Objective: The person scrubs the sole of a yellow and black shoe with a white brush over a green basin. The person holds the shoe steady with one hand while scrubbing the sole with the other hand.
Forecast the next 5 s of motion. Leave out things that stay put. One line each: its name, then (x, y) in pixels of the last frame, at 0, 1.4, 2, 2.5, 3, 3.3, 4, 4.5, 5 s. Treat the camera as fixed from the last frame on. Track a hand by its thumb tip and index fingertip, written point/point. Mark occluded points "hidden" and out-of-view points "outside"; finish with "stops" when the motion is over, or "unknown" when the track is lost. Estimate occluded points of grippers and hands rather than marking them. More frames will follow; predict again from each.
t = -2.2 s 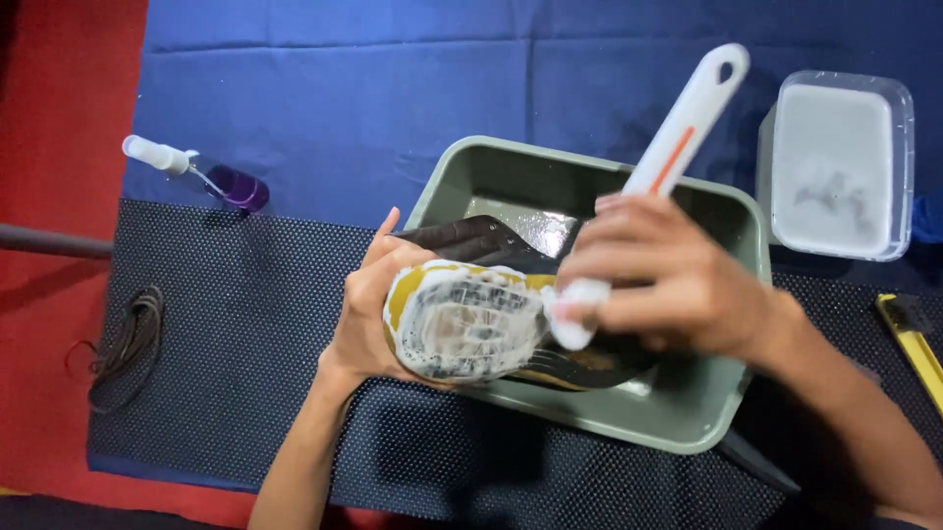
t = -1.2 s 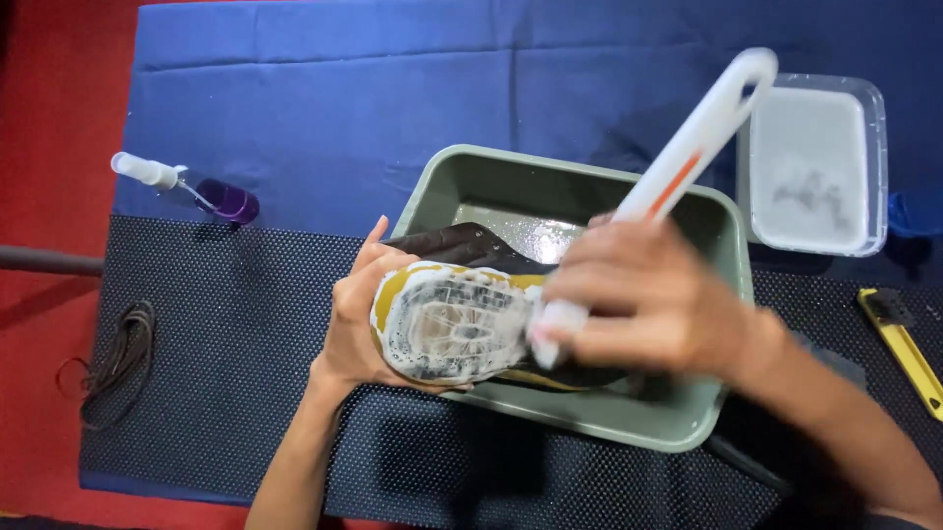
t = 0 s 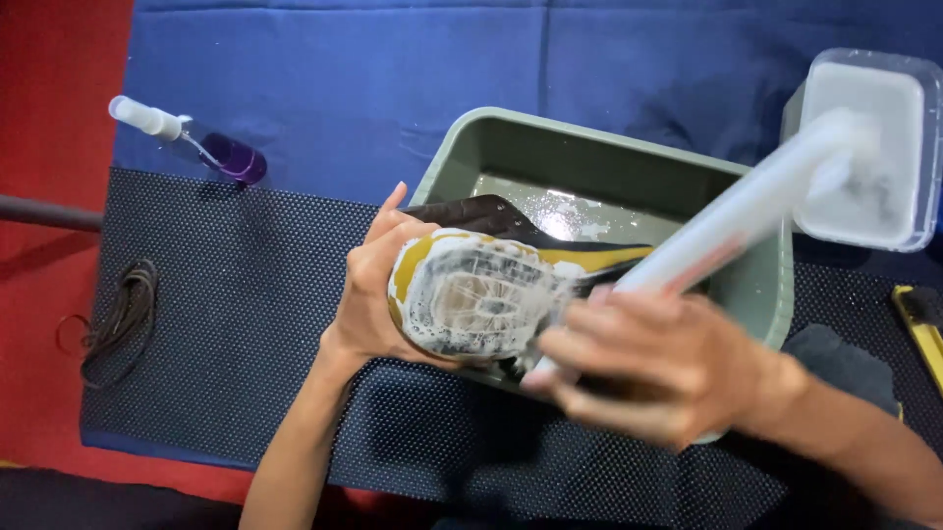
white brush with orange stripe: (693, 253) (689, 247) (681, 235) (699, 212) (733, 155) (714, 169) (686, 202) (680, 227) (689, 213)
right hand: (544, 395)/(570, 391) (557, 386)/(573, 384) (568, 381)/(563, 370) (591, 364)/(561, 350) (606, 277)/(577, 263) (608, 285)/(574, 271) (563, 340)/(558, 325) (569, 367)/(548, 356) (568, 369)/(560, 346)

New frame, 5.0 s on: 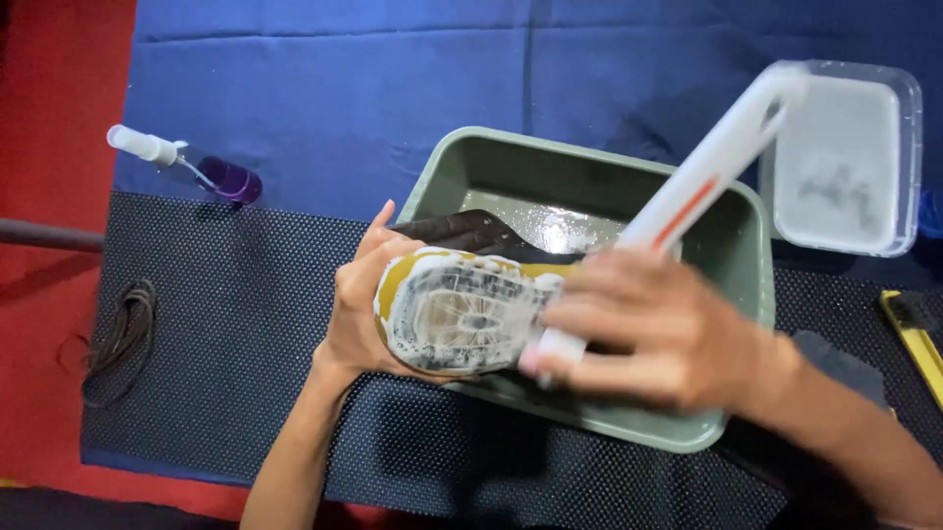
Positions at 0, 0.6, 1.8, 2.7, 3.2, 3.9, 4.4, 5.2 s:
white brush with orange stripe: (663, 224) (657, 242) (662, 230) (685, 177) (670, 199) (646, 238) (669, 189) (662, 176)
right hand: (550, 378)/(542, 355) (540, 382)/(528, 369) (562, 366)/(538, 357) (580, 301)/(549, 283) (566, 316)/(532, 308) (533, 382)/(530, 375) (562, 301)/(536, 300) (587, 290)/(539, 278)

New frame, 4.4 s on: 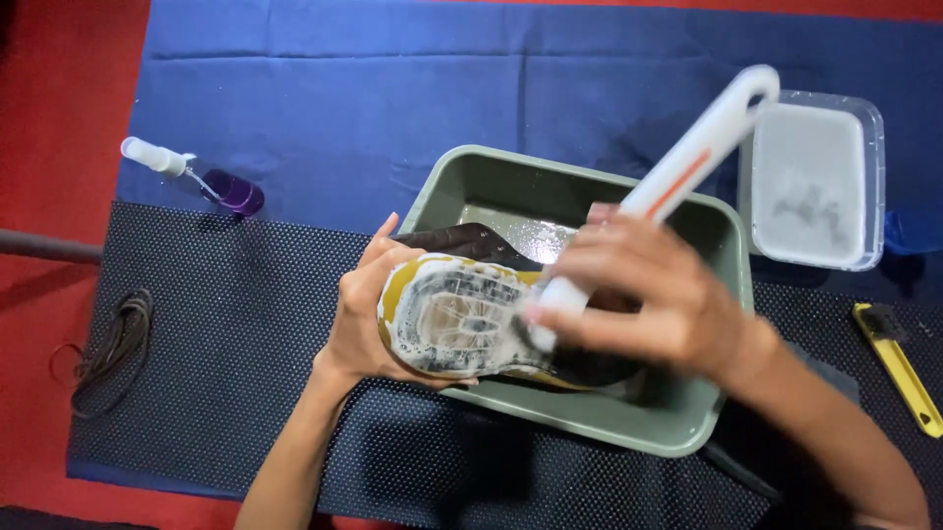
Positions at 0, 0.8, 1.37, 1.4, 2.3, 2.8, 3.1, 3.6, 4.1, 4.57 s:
white brush with orange stripe: (653, 203) (646, 191) (642, 191) (636, 209) (602, 234) (588, 218) (582, 219) (547, 178) (535, 149) (536, 117)
yellow and black shoe: (510, 312) (512, 312) (511, 314) (507, 313) (500, 314) (492, 311) (490, 312) (492, 311) (494, 315) (495, 322)
left hand: (459, 374)/(434, 262) (463, 372)/(434, 261) (459, 374)/(435, 264) (458, 375)/(435, 264) (454, 372)/(434, 267) (453, 374)/(431, 265) (453, 372)/(433, 264) (438, 356)/(432, 266) (460, 374)/(433, 262) (452, 345)/(436, 264)
right hand: (556, 307)/(532, 306) (580, 297)/(535, 286) (541, 314)/(531, 314) (534, 322)/(532, 321) (498, 384)/(482, 374) (484, 374)/(468, 361) (474, 364)/(453, 364) (421, 371)/(420, 354) (438, 303)/(406, 310) (430, 266)/(379, 282)

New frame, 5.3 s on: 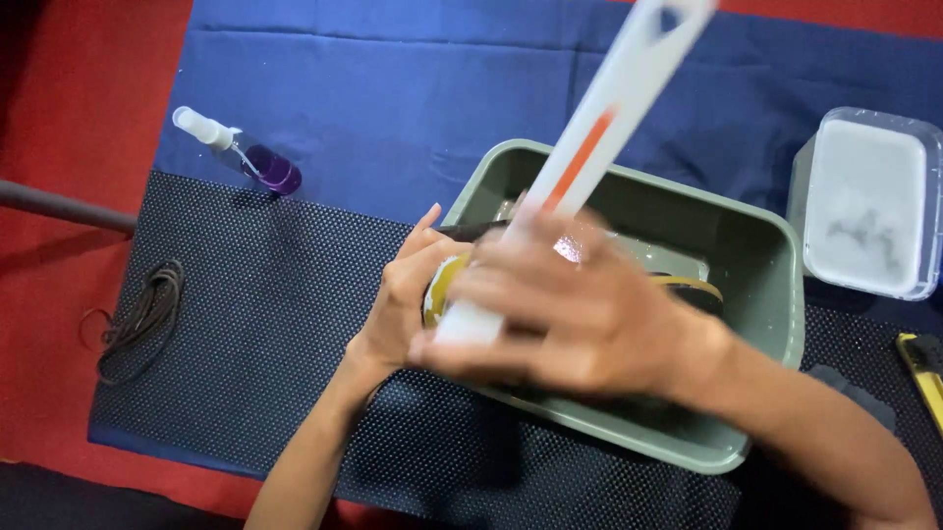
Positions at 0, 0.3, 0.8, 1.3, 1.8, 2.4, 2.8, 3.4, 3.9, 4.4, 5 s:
white brush with orange stripe: (579, 159) (637, 119) (653, 124) (663, 152) (680, 204) (718, 178) (699, 237) (690, 197) (664, 170) (615, 174) (632, 129)
left hand: (468, 290)/(479, 257) (500, 370)/(477, 255) (498, 377)/(481, 256) (488, 373)/(475, 256) (495, 372)/(479, 255) (492, 367)/(481, 254) (493, 369)/(476, 257) (503, 368)/(479, 254) (495, 369)/(474, 254) (483, 327)/(479, 256) (503, 362)/(474, 261)
right hand: (459, 335)/(434, 354) (494, 281)/(461, 278) (540, 253)/(493, 253) (533, 314)/(505, 300) (567, 353)/(542, 351) (616, 296)/(582, 296) (576, 358)/(561, 355) (558, 349)/(553, 336) (537, 318)/(527, 327) (487, 352)/(487, 352) (514, 255)/(470, 291)

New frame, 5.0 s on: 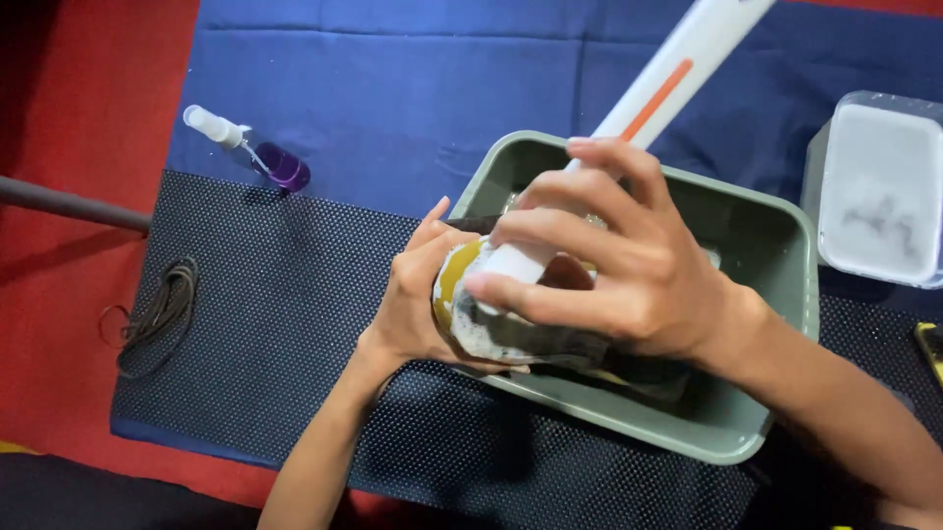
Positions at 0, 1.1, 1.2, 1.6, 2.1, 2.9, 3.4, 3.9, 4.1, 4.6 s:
white brush with orange stripe: (638, 115) (741, 192) (716, 249) (759, 192) (755, 191) (752, 203) (729, 232) (733, 248) (777, 187) (794, 179)
yellow and black shoe: (545, 309) (562, 302) stops
right hand: (520, 245)/(476, 282) (600, 328)/(641, 320) (583, 389)/(611, 389) (629, 313)/(620, 311) (627, 322)/(627, 309) (620, 335)/(627, 317) (620, 378)/(613, 366) (619, 377)/(595, 377) (636, 315)/(632, 303) (673, 288)/(631, 286)

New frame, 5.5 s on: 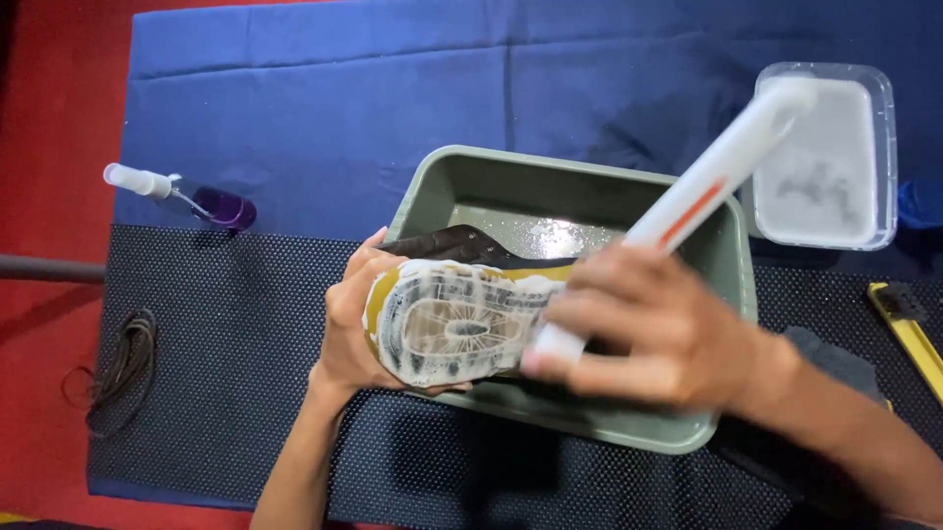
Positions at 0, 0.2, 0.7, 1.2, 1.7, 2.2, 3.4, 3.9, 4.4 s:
white brush with orange stripe: (666, 228) (673, 245) (694, 291) (682, 322) (675, 328) (655, 205) (659, 206) (640, 212) (617, 234)
left hand: (462, 382)/(424, 269) (458, 380)/(426, 274) (441, 368)/(415, 269) (443, 376)/(416, 270) (442, 376)/(416, 270) (461, 386)/(426, 273) (460, 386)/(428, 276) (449, 378)/(420, 274) (450, 372)/(418, 273)
right hand: (554, 366)/(534, 359) (546, 376)/(522, 371) (566, 395)/(548, 388) (546, 414)/(536, 403) (511, 409)/(506, 387) (584, 307)/(528, 294) (591, 273)/(520, 270) (557, 328)/(495, 260) (523, 311)/(479, 269)

